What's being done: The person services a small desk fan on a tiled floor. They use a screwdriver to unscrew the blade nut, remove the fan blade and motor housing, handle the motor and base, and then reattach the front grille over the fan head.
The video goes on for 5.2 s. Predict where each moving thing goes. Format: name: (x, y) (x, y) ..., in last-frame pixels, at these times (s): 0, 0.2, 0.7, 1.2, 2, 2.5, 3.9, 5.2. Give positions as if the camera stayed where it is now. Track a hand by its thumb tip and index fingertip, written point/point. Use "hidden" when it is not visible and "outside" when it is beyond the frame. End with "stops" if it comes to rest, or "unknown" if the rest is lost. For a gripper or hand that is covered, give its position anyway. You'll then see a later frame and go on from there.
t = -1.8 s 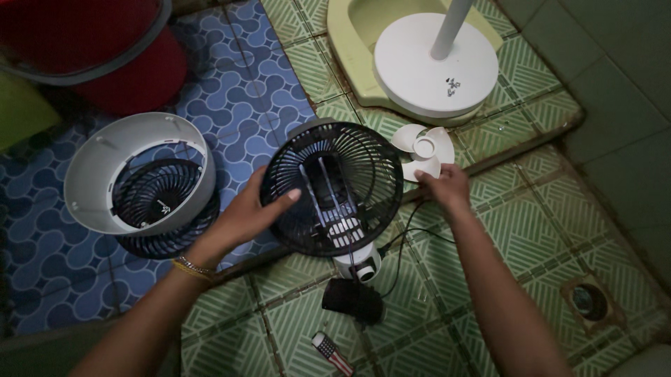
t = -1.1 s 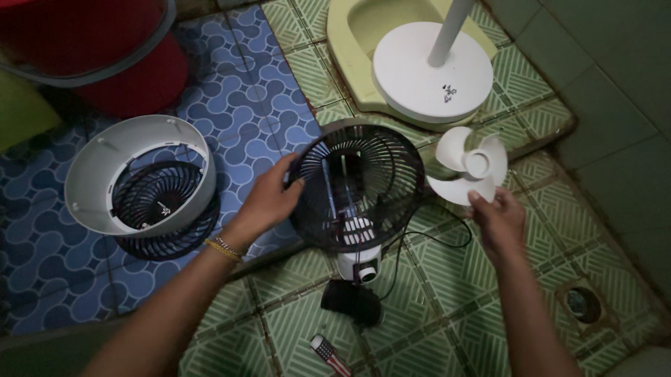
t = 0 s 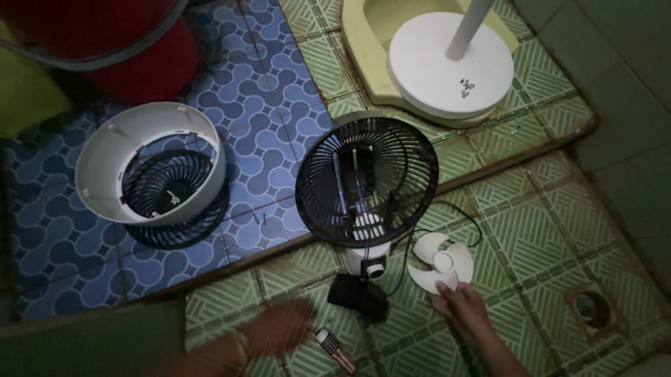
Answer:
screwdriver with stars-and-stripes handle: (340, 356) (348, 364) (304, 346) (279, 294) (371, 356) stops
left hand: (311, 335)/(312, 325) (344, 371)/(352, 360) (297, 338)/(301, 328) (273, 299)/(280, 283) (300, 230)/(294, 221) (297, 195)/(275, 167) (290, 184)/(291, 162) (300, 158)/(304, 135)
right hand: (439, 280)/(438, 281) (429, 291)/(439, 310) (421, 303)/(425, 303) (385, 253)/(388, 232) (378, 246)/(382, 233) (397, 223)/(404, 207) (428, 175)/(432, 169) (401, 138)/(404, 128)

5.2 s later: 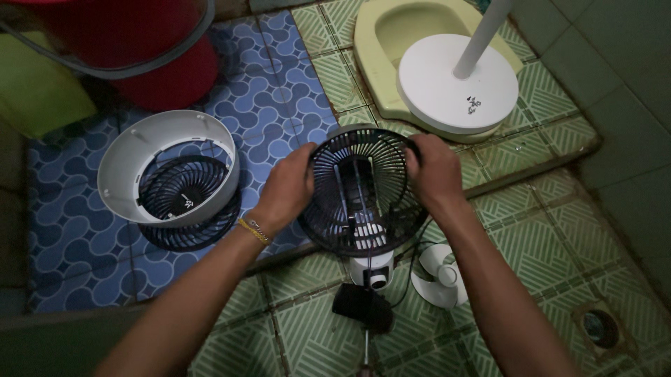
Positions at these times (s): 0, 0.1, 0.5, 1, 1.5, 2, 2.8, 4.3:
black fan head with rear grille and white mount: (364, 194) (363, 194) (365, 193) (363, 195) (361, 196) (360, 200) (369, 213) (356, 199)
left hand: (309, 167)/(314, 145) (309, 166)/(314, 144) (314, 163)/(318, 142) (316, 173)/(315, 157) (309, 212)/(303, 189) (305, 211)/(302, 191) (309, 225)/(303, 201) (305, 214)/(298, 202)
right hand: (408, 151)/(411, 141) (408, 152)/(411, 142) (406, 153)/(417, 143) (406, 152)/(406, 137) (404, 152)/(409, 135) (401, 256)/(408, 211) (384, 270)/(383, 242) (307, 281)/(313, 241)

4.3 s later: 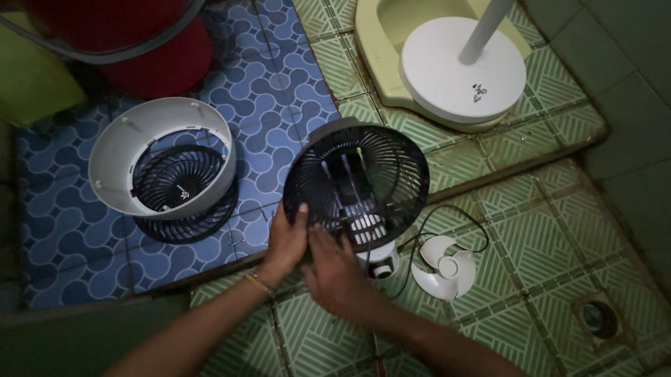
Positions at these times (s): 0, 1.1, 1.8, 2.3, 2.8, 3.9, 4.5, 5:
black fan head with rear grille and white mount: (356, 190) (364, 186) (364, 183) (362, 184) (371, 185) (396, 205) (386, 217) (380, 219)
left hand: (304, 205)/(297, 192) (306, 194)/(302, 177) (315, 200)/(303, 173) (304, 170)/(301, 143) (309, 166)/(311, 144) (335, 247)/(336, 223) (333, 241)/(330, 221) (335, 234)/(330, 217)
right hand: (307, 272)/(313, 232) (300, 244)/(313, 190) (406, 230)/(416, 243) (430, 187)/(447, 154) (432, 176)/(438, 155) (454, 214)/(461, 180) (375, 244)/(362, 202) (413, 221)/(399, 174)

